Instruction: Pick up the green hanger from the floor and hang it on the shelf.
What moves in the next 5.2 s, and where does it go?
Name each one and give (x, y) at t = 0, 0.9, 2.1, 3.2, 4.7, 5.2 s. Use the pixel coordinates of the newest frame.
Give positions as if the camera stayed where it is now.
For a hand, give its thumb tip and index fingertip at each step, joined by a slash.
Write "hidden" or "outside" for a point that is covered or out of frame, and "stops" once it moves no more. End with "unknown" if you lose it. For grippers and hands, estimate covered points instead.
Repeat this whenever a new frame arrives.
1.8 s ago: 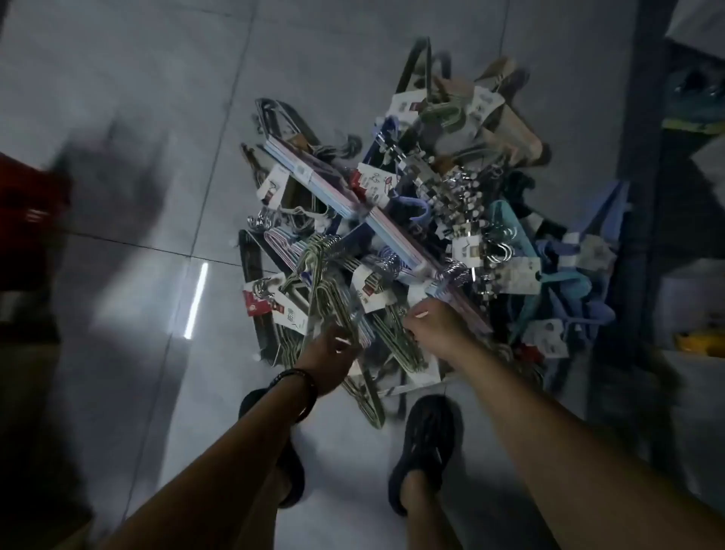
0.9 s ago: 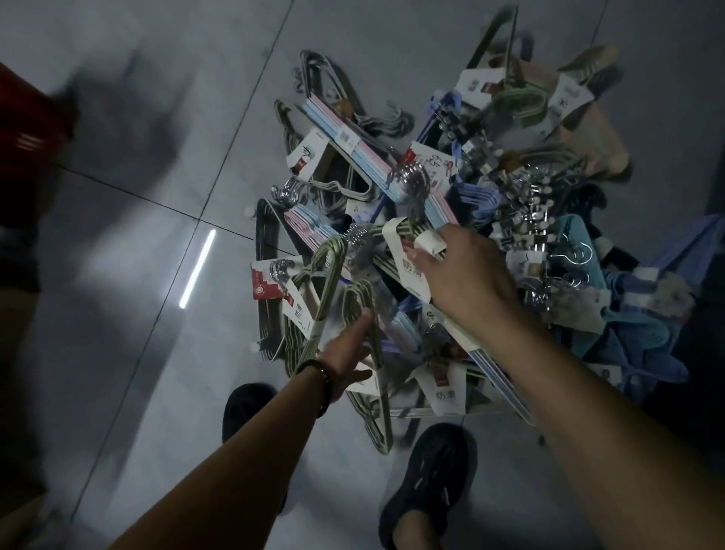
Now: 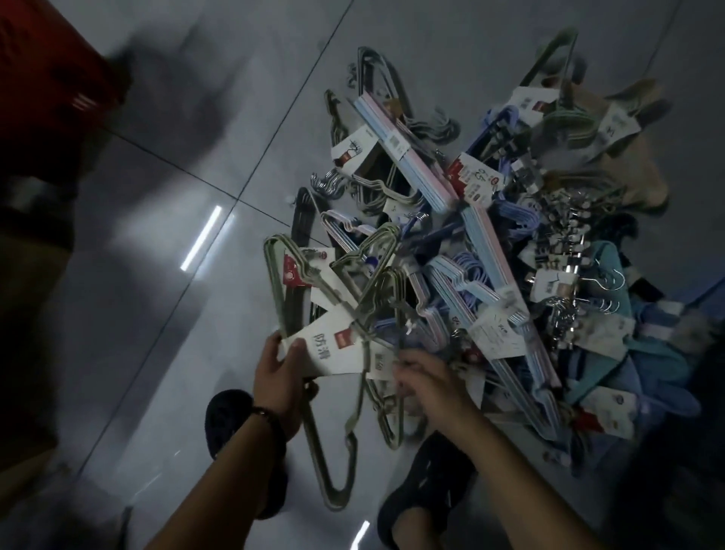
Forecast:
green hanger bundle with white label: (325, 352) (254, 363) (280, 380) hidden hidden hidden
green hanger bundle with white label and black tie: (353, 284) (339, 298) (297, 368) hidden hidden hidden
left hand: (298, 342)/(299, 334) (229, 357)/(228, 348) (303, 341)/(314, 338) unknown
right hand: (390, 360)/(386, 358) (304, 299)/(315, 281) (292, 320)/(289, 312) unknown

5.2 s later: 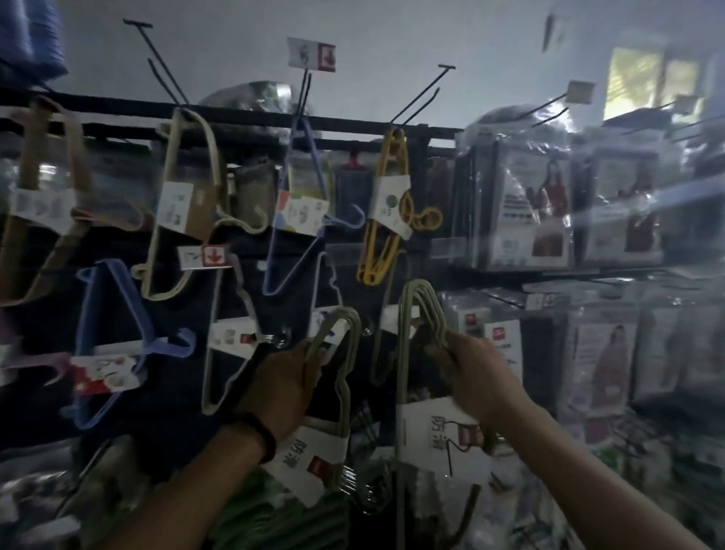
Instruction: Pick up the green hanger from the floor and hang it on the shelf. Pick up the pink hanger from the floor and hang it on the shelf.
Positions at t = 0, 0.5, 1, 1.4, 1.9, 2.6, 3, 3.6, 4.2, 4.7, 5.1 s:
green hanger bundle with white label: (309, 451) (375, 355) (406, 332) (399, 338) (394, 346) (417, 345) (441, 337) (427, 329) (414, 315) hidden hidden
green hanger bundle with white label and black tie: (436, 437) (461, 361) (467, 321) (452, 329) (429, 315) (446, 293) (446, 293) (446, 293) hidden hidden hidden
left hand: (320, 349)/(327, 360) (394, 275)/(376, 305) (409, 262)/(408, 287) (409, 266)/(412, 270) (397, 275)/(397, 286) (411, 270)/(405, 275) (428, 287)/(418, 263) (423, 330)/(421, 306) (404, 370)/(395, 373) outside unknown
right hand: (431, 346)/(442, 364) (459, 316)/(461, 325) (450, 287)/(453, 289) (446, 298)/(446, 294) (425, 283)/(424, 287) (422, 306)/(429, 305) (452, 297)/(450, 292) (436, 292)/(437, 284) (420, 305)/(433, 290) outside unknown

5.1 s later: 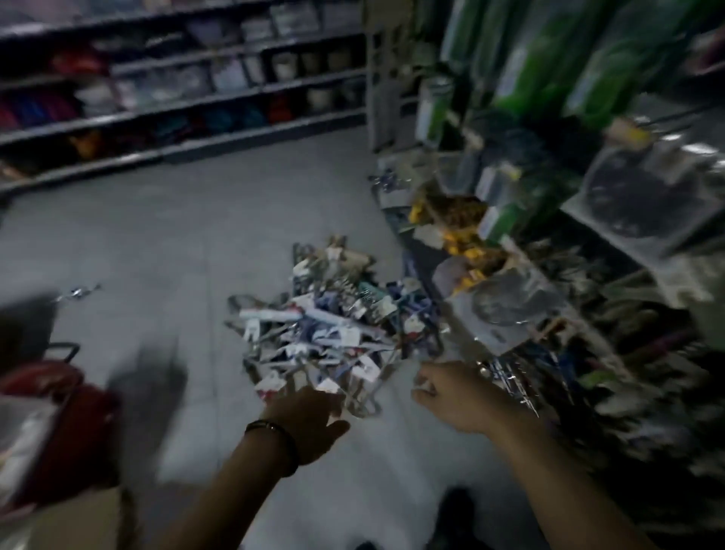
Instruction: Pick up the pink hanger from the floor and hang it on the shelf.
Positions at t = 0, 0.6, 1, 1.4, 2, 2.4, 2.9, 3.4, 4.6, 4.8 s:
pink and blue hanger bundle with blue logo: hidden (345, 339) (345, 339) (339, 337) (319, 328) (316, 332) (306, 353) (313, 359) (318, 353) (321, 350)
pink and blue hanger bundle with barcode label: hidden (334, 316) (334, 316) (334, 316) (334, 316) (334, 316) (331, 322) (330, 304) (326, 349) (323, 341)
left hand: (353, 416)/(341, 408) (320, 353)/(321, 356) (336, 347)/(337, 347) (335, 353)/(336, 357) (292, 323)/(306, 324) (312, 329)/(314, 335) (295, 350)/(299, 351) (308, 346)/(306, 345) (308, 342)/(304, 350) (309, 342)/(310, 351)
right hand: (412, 388)/(419, 385) (345, 330)/(349, 333) (351, 335)/(356, 325) (341, 340)/(349, 336) (328, 345)/(322, 327) (316, 344)/(308, 339) (343, 338)/(352, 324) (339, 312)/(339, 306) (337, 340)/(340, 346) (331, 330)/(336, 339)

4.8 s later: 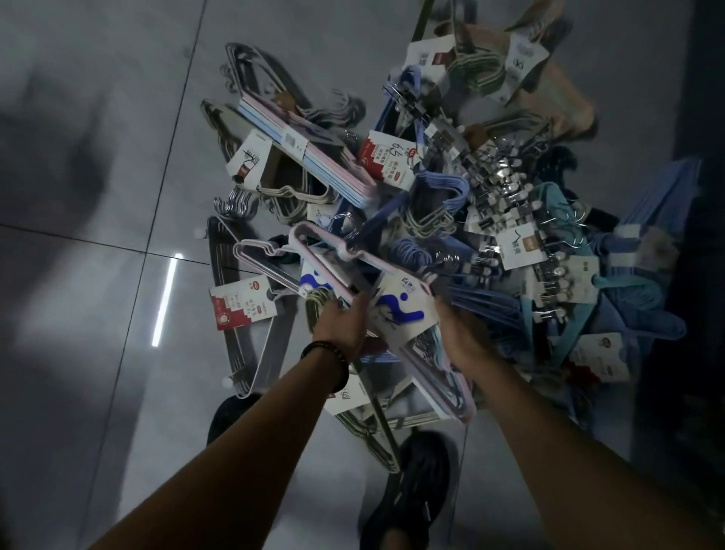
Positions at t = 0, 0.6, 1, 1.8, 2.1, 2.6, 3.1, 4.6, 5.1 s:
pink and blue hanger bundle with blue logo: (385, 320) (376, 334) hidden hidden hidden hidden hidden hidden hidden
pink and blue hanger bundle with barcode label: (403, 312) (400, 326) hidden hidden hidden hidden hidden hidden hidden
right hand: (439, 295)/(433, 312) (412, 333)/(425, 350) unknown

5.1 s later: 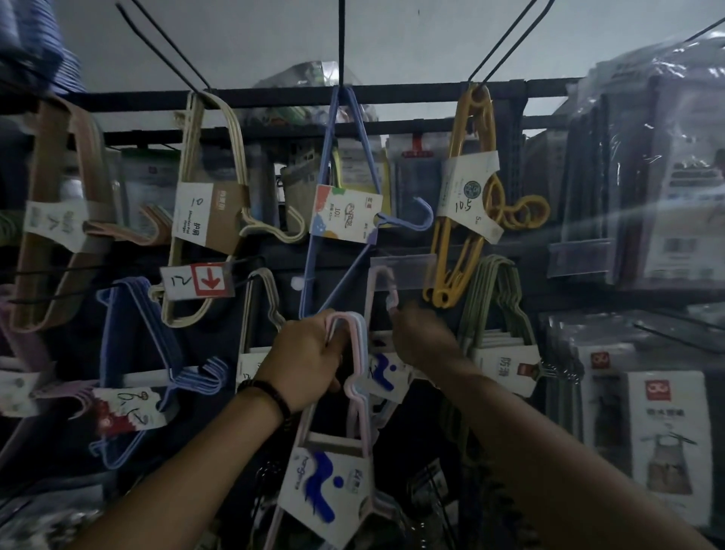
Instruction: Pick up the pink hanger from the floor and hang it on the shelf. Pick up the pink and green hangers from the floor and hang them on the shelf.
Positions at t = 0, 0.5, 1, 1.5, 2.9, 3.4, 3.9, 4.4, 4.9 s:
pink and blue hanger bundle with blue logo: (326, 476) (372, 453) (399, 418) (394, 398) (390, 378) hidden hidden hidden hidden
pink and blue hanger bundle with barcode label: (387, 372) (389, 358) (389, 358) (389, 358) (389, 358) hidden hidden hidden hidden
left hand: (345, 322)/(355, 331) (371, 306)/(352, 284) (384, 392)/(371, 325) (383, 382)/(378, 324) (366, 421)/(370, 368) outside unknown
right hand: (400, 319)/(398, 308) (391, 374)/(388, 349) (415, 340)/(420, 318) (408, 330)/(409, 326) (397, 335)/(410, 318) outside unknown

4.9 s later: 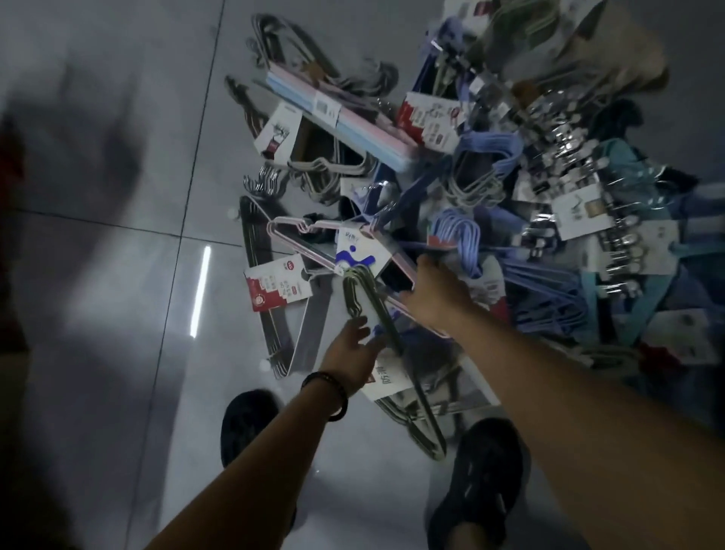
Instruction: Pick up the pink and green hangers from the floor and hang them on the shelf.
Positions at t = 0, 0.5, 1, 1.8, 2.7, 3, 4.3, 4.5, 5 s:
pink and blue hanger bundle with blue logo: (362, 259) (365, 241) (320, 297) (261, 363) (270, 339) (278, 337) (288, 328) (279, 318) (293, 330)
olive green hanger bundle with white label: (391, 365) (391, 365) (391, 365) (398, 359) (403, 332) (386, 329) (428, 358) (441, 343) (411, 318)
left hand: (387, 334)/(366, 318) (381, 336)/(383, 329) (339, 305)/(346, 300) (245, 360)/(265, 370) (251, 340)/(269, 349) (258, 334)/(273, 342) (254, 323)/(295, 346) (243, 321)/(275, 330) (283, 321)/(292, 333)
right hand: (403, 294)/(418, 269) (424, 276)/(432, 255) (375, 341)/(369, 348) (407, 337)/(408, 329) (397, 277)/(405, 270) (355, 272)/(360, 253) (371, 308)/(364, 306) (425, 282)/(420, 283) (428, 257)/(426, 256)

